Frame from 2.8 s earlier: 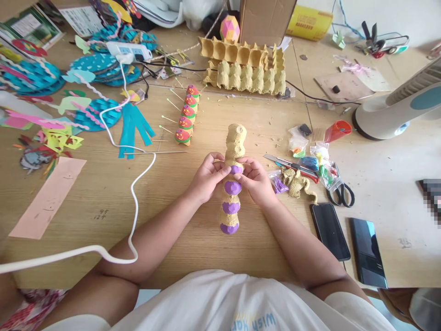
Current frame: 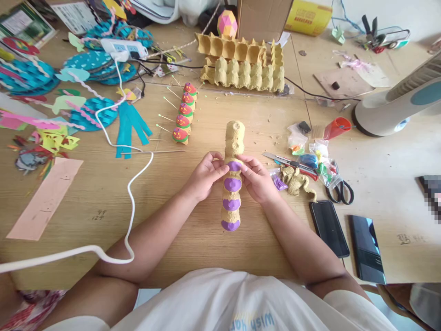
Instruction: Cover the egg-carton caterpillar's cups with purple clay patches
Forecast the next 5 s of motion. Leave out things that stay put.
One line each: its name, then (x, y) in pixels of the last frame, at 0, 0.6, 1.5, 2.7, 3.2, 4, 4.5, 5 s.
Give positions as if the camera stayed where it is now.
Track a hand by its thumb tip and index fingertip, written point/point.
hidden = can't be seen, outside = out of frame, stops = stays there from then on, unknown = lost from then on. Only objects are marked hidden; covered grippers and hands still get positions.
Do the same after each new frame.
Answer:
right hand: (241, 166)/(239, 157) (236, 173)/(237, 160) (238, 171)/(238, 158) (235, 172)/(236, 162) (238, 167)/(244, 161) stops

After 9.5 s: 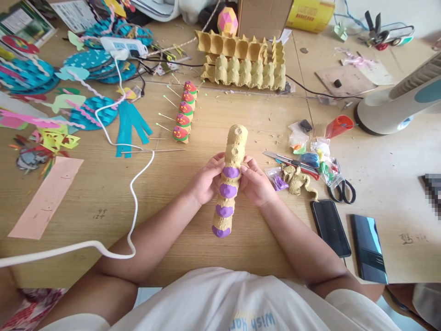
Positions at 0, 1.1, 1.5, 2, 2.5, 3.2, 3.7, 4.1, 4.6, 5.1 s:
left hand: (228, 163)/(227, 155) (228, 160)/(226, 153) (229, 162)/(224, 151) (229, 163)/(225, 151) (229, 162)/(225, 150) (231, 164)/(224, 152) (230, 162)/(224, 151) (228, 162)/(223, 151) (233, 168)/(223, 148) (232, 169)/(223, 146)
right hand: (241, 166)/(246, 163) (240, 166)/(249, 163) (241, 165)/(247, 164) (235, 170)/(240, 159) (236, 170)/(238, 159) (232, 173)/(240, 161) (236, 169)/(241, 160) stops

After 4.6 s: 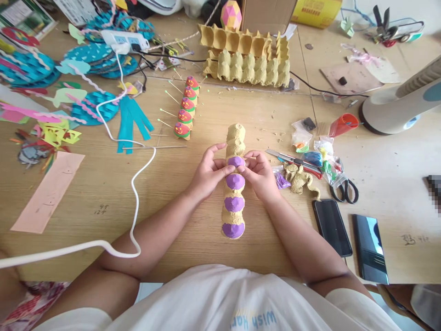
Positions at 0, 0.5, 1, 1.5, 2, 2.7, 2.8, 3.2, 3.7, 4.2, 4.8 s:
left hand: (235, 166)/(225, 146) (235, 167)/(226, 144) (235, 166)/(223, 144) (235, 164)/(228, 147) (236, 167)/(227, 156) (233, 165)/(227, 154) stops
right hand: (238, 166)/(245, 158) (238, 166)/(246, 158) (237, 167)/(246, 159) (238, 165)/(247, 159) (243, 163)/(250, 161) (244, 163)/(250, 158) (246, 162)/(250, 160) (246, 165)/(249, 162) stops

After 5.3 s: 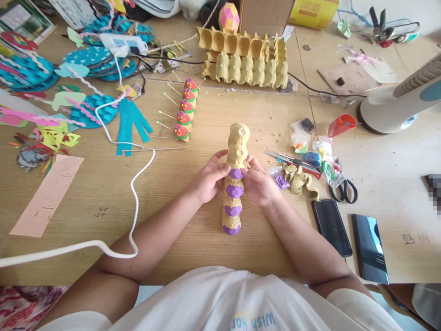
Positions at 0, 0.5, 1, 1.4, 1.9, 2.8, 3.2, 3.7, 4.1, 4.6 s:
right hand: (242, 170)/(248, 160) (246, 165)/(247, 161) (247, 162)/(248, 161) (241, 166)/(248, 158) (243, 163)/(248, 161) (235, 171)/(237, 160) (241, 161)/(244, 160) (237, 168)/(245, 160) (234, 171)/(245, 162) (240, 166)/(244, 159)

